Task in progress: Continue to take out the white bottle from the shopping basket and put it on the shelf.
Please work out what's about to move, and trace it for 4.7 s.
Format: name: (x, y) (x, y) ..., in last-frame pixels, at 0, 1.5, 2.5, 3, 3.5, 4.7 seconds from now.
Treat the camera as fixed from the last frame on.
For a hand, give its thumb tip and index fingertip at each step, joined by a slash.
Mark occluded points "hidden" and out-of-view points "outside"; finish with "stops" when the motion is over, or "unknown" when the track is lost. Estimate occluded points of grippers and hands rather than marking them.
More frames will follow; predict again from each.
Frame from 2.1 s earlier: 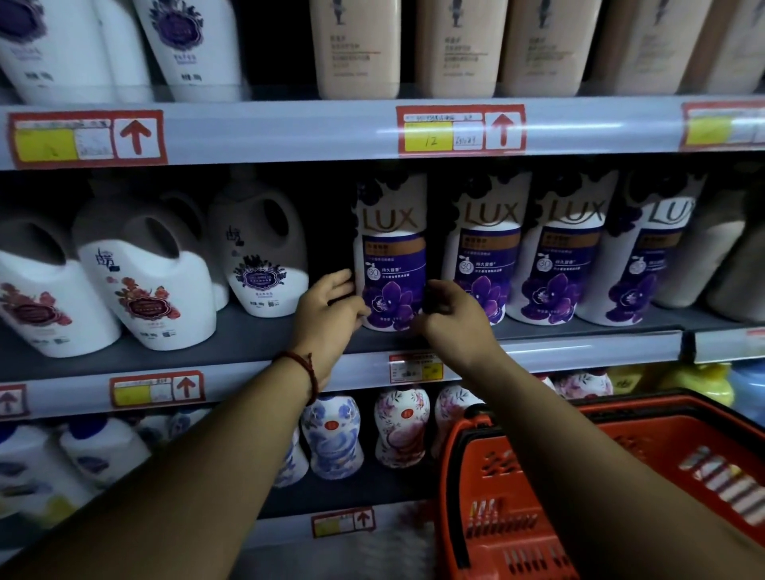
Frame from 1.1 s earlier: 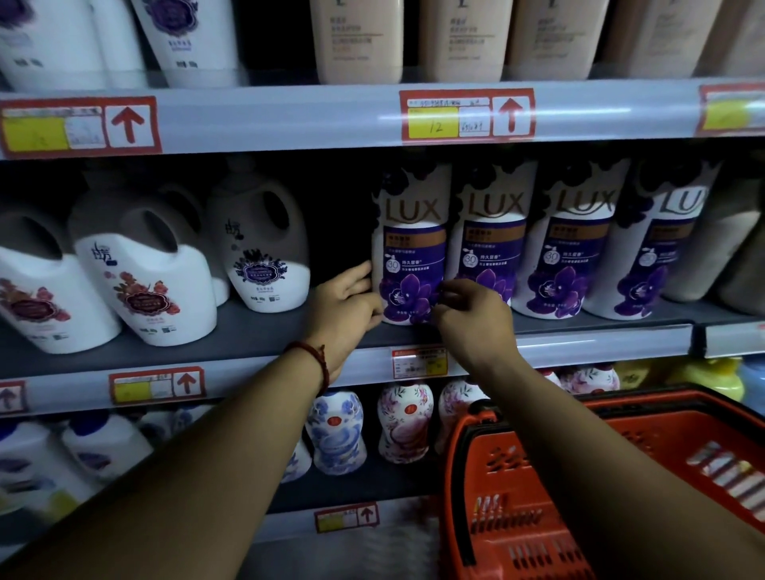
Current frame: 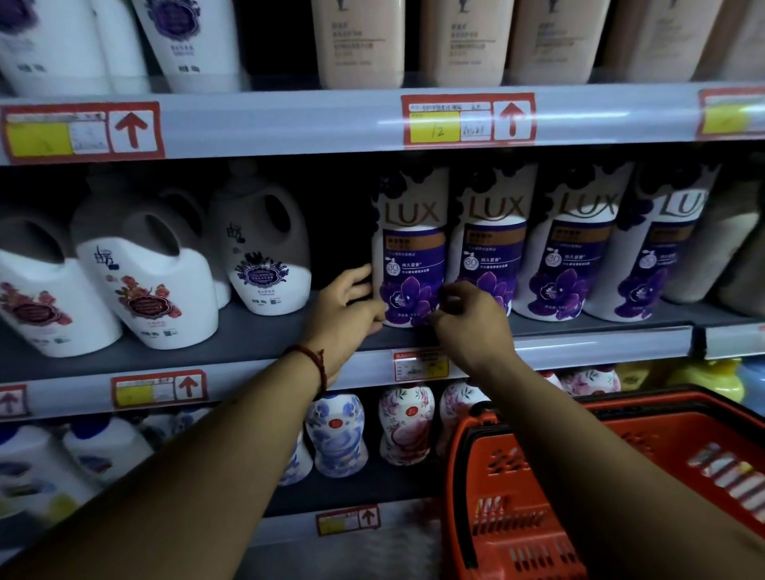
white and purple LUX bottle: (411, 244) (406, 244) (412, 286) stops
left hand: (381, 311)/(373, 267) (402, 290)/(381, 267) (166, 236)/(165, 160) outside outside/(10, 43) outside/(1, 40)
right hand: (435, 311)/(437, 292) (472, 301)/(502, 299) (209, 244)/(252, 147) outside outside/(63, 89) outside/(72, 88)

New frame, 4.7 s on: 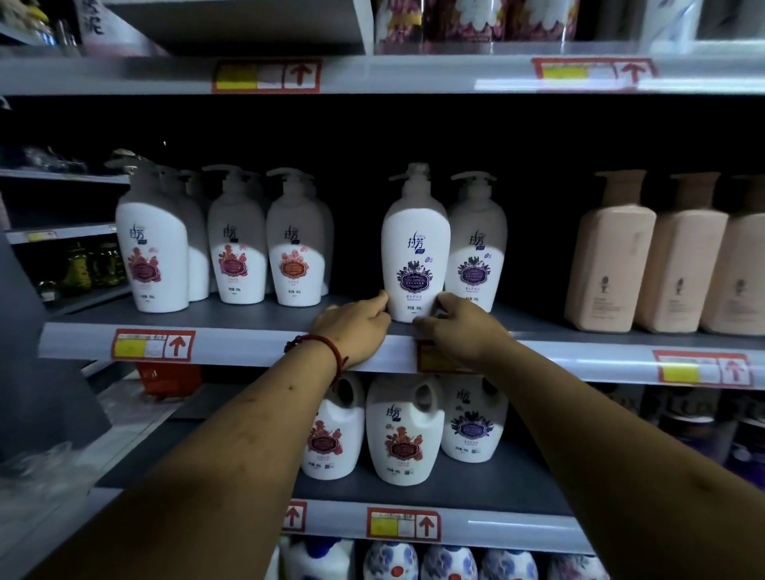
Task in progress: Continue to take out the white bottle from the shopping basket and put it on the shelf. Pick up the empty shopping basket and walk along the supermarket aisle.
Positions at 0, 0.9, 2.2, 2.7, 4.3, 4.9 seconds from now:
left hand: (384, 309)/(389, 289) (716, 527)/(627, 448) outside outside unknown
right hand: (413, 318)/(429, 319) outside outside unknown

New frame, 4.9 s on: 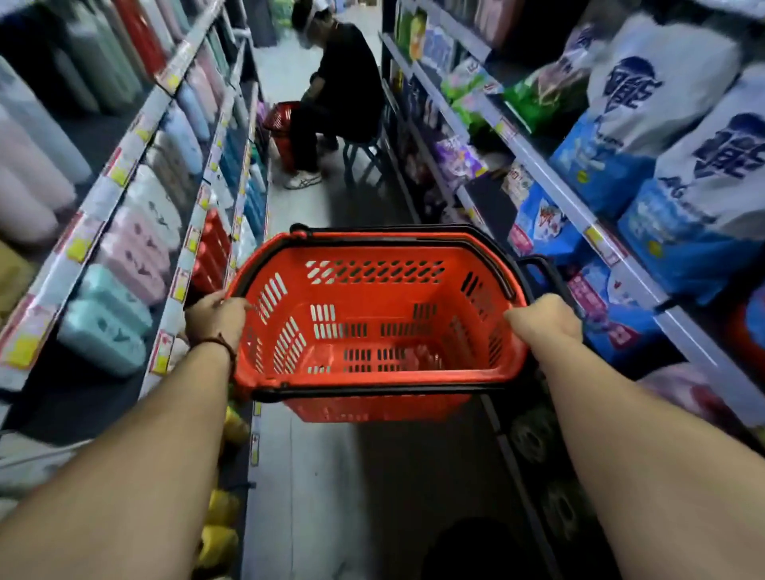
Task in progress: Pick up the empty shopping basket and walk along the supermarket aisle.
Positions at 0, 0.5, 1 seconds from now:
red shopping basket with black handles: (377, 323) (354, 264) (348, 307)
left hand: (248, 303)/(233, 293) (281, 255)/(268, 256) (293, 316)/(280, 320)
right hand: (500, 307)/(528, 317) (427, 260)/(444, 264) (409, 301)/(422, 294)

